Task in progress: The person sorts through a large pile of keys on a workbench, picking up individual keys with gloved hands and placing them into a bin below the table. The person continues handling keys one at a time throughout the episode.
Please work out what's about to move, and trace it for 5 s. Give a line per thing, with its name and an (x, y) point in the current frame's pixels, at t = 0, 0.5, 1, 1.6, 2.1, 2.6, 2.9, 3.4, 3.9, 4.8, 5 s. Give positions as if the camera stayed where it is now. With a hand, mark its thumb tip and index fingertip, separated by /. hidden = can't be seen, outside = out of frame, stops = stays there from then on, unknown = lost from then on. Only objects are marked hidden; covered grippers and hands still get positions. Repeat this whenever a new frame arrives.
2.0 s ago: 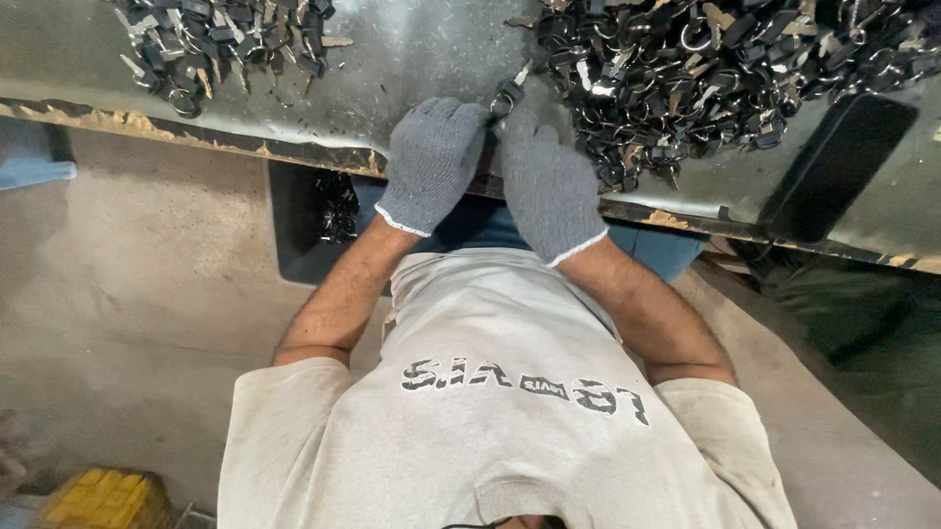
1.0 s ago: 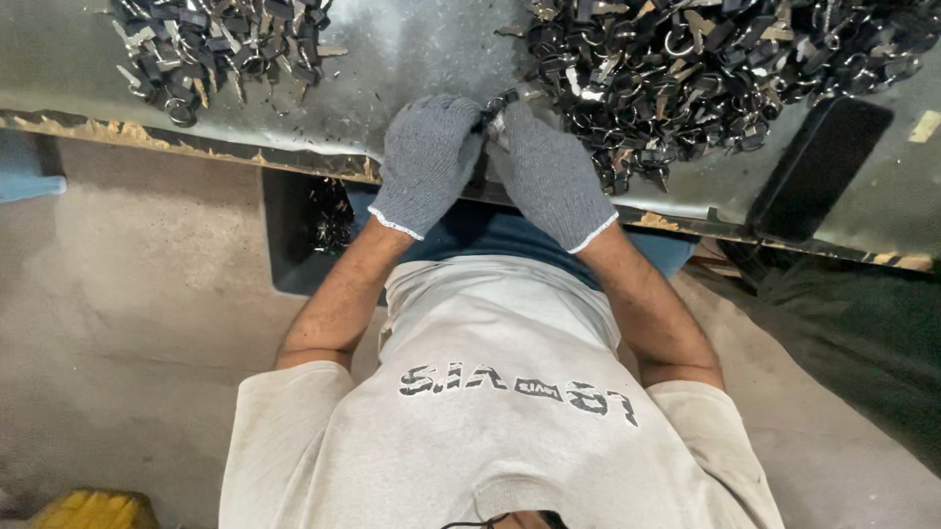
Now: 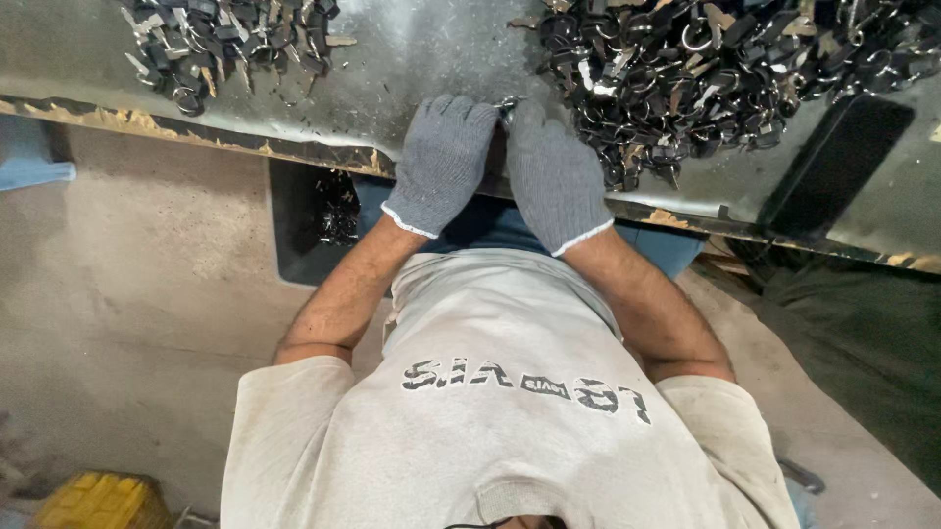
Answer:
black-headed keys on a ring: (504, 107) (507, 103) (510, 115) (507, 116) (359, 2) hidden hidden hidden hidden hidden hidden
black-headed keys on a ring: hidden hidden hidden hidden hidden hidden (524, 62) (491, 88) (503, 85) stops
left hand: (486, 138)/(491, 116) (482, 142)/(493, 107) (489, 135)/(479, 126) (476, 157)/(493, 118) (425, 66)/(420, 33) (498, 88)/(494, 44) (514, 69)/(514, 34) (475, 129)/(482, 94) (484, 132)/(489, 103) (481, 132)/(496, 99) (483, 130)/(484, 93)
right hand: (517, 131)/(532, 94) (506, 141)/(517, 126) (515, 157)/(539, 105) (502, 154)/(519, 135) (512, 153)/(537, 85) (509, 181)/(524, 146) (505, 179)/(524, 139) (505, 155)/(523, 100) (520, 131)/(533, 75) (506, 141)/(519, 113) (508, 133)/(529, 102)

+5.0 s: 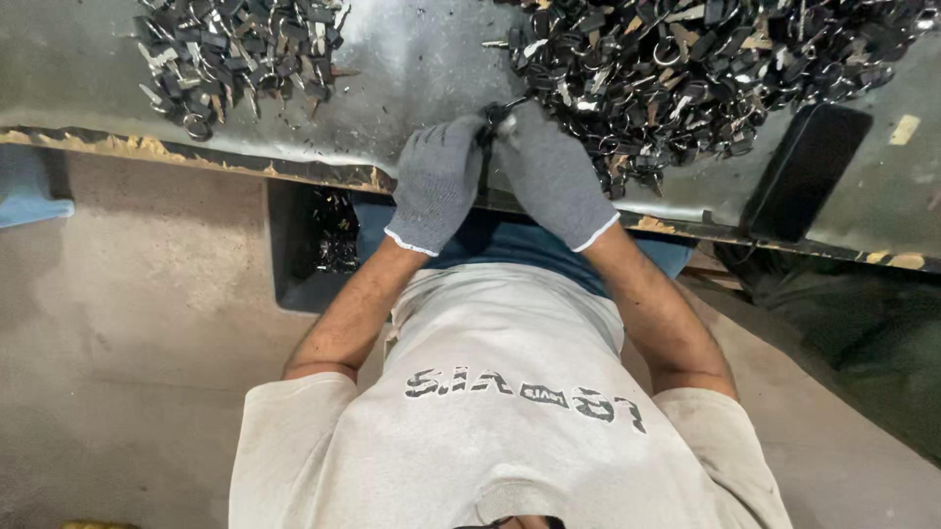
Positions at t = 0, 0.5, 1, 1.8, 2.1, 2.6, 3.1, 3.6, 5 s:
black-headed keys on a ring: (496, 115) (493, 137) hidden hidden hidden hidden hidden hidden hidden
black-headed keys on a ring: hidden hidden (492, 71) (484, 114) (501, 119) (486, 127) (494, 119) (503, 129) hidden
left hand: (475, 150)/(475, 116) (479, 174)/(476, 163) (514, 121)/(508, 75) (483, 152)/(480, 132) (477, 155)/(479, 135) (478, 154)/(483, 132) (479, 156)/(474, 119) (484, 169)/(473, 166) (477, 154)/(483, 133)
right hand: (499, 152)/(518, 123) (496, 169)/(508, 140) (508, 192)/(515, 156) (505, 170)/(522, 106) (509, 167)/(519, 127) (502, 163)/(517, 112) (495, 152)/(518, 111) (509, 170)/(521, 154) (501, 173)/(521, 124)

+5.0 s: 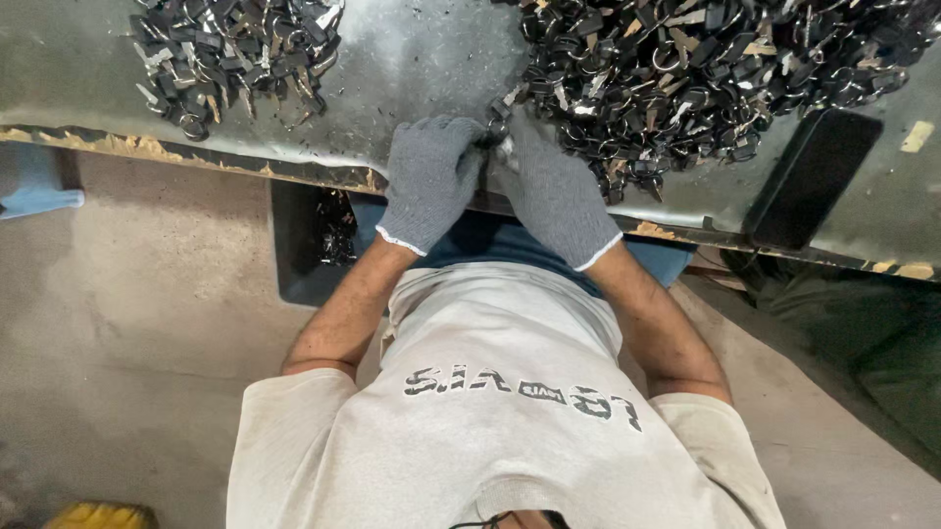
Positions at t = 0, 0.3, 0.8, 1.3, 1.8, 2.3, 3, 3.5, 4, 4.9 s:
black-headed keys on a ring: (497, 118) (501, 115) (495, 118) (498, 121) (503, 137) hidden hidden hidden hidden hidden
left hand: (475, 154)/(482, 133) (478, 154)/(485, 136) (471, 154)/(475, 101) (475, 156)/(472, 143) (488, 186)/(464, 185) (482, 144)/(471, 99) (481, 150)/(478, 137) (479, 152)/(484, 131) (472, 161)/(486, 128) (474, 167)/(489, 132)
right hand: (500, 173)/(521, 123) (505, 161)/(523, 111) (504, 164)/(521, 132) (510, 169)/(528, 136) (504, 182)/(518, 129) (513, 177)/(539, 145) (507, 161)/(523, 133) (508, 156)/(523, 98) (497, 161)/(512, 137) (496, 167)/(510, 142)

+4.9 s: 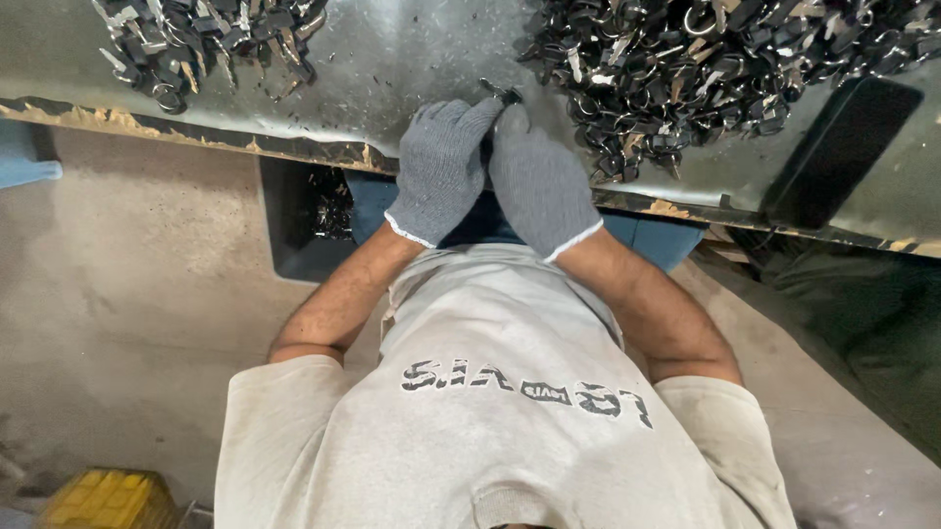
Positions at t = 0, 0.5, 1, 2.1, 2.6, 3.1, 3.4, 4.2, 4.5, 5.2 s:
black-headed keys on a ring: (504, 97) (454, 67) hidden hidden hidden hidden hidden hidden hidden hidden
black-headed keys on a ring: hidden hidden hidden (492, 75) (504, 90) (499, 88) (502, 91) (494, 84) (493, 89) (503, 107)
left hand: (477, 138)/(493, 100) (439, 93)/(432, 59) (520, 116)/(530, 91) (482, 118)/(481, 55) (476, 124)/(483, 99) (474, 120)/(480, 98) (475, 128)/(483, 104) (472, 132)/(495, 100) (475, 124)/(472, 73) (472, 150)/(468, 145)
right hand: (501, 139)/(516, 112) (509, 137)/(524, 75) (515, 162)/(531, 143) (520, 136)/(548, 107) (511, 131)/(522, 104) (510, 146)/(527, 99) (506, 133)/(526, 97) (507, 141)/(518, 131) (503, 119)/(529, 76) (495, 153)/(515, 141)

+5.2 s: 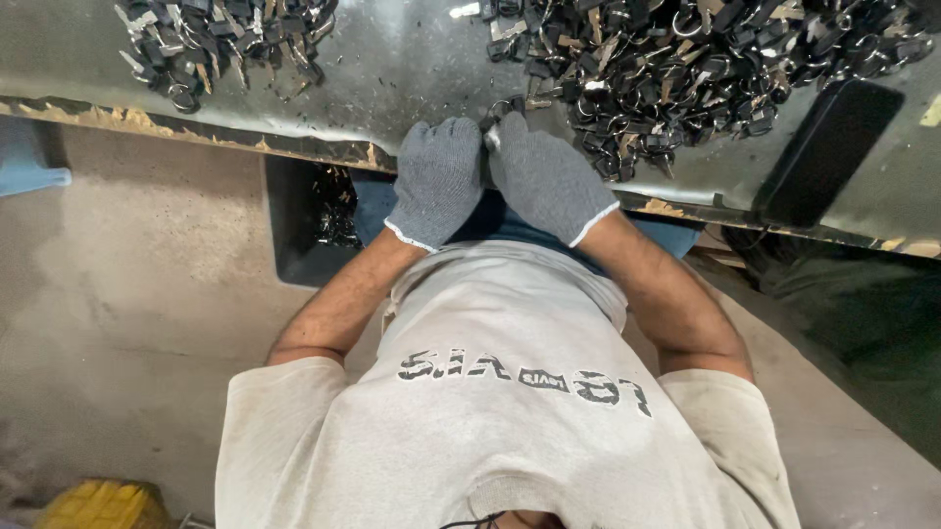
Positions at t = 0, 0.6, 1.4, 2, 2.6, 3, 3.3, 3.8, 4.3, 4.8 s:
black-headed keys on a ring: hidden hidden (480, 135) (495, 107) (503, 102) (500, 124) (497, 101) (375, 47) (341, 36) (341, 36)
left hand: (473, 154)/(468, 148) (481, 156)/(474, 153) (462, 133)/(474, 98) (475, 133)/(476, 116) (471, 143)/(485, 102) (476, 140)/(471, 126) (477, 153)/(467, 149) (415, 82)/(405, 69) (489, 117)/(476, 88) (478, 128)/(485, 103)
right hand: (495, 156)/(514, 144) (500, 156)/(512, 143) (492, 186)/(505, 142) (499, 142)/(516, 124) (505, 149)/(518, 133) (508, 154)/(528, 143) (507, 150)/(522, 138) (505, 148)/(524, 119) (511, 152)/(530, 127) (510, 135)/(520, 117)

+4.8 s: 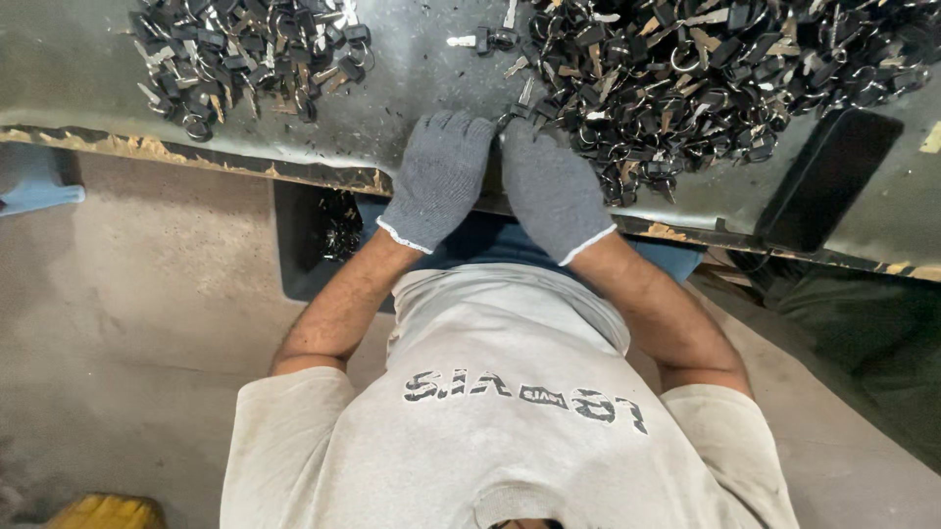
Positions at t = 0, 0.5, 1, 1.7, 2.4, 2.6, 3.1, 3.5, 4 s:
left hand: (482, 152)/(489, 128) (486, 152)/(489, 131) (476, 160)/(500, 121) (485, 166)/(474, 163) (485, 142)/(473, 112) (480, 141)/(479, 121) (486, 147)/(487, 126) (485, 147)/(489, 125) (484, 153)/(498, 119)
right hand: (513, 159)/(523, 142) (509, 162)/(525, 121) (512, 164)/(525, 141) (501, 171)/(517, 150) (508, 170)/(529, 143) (501, 151)/(521, 112) (513, 150)/(524, 130) (515, 149)/(532, 117) (506, 165)/(520, 141)

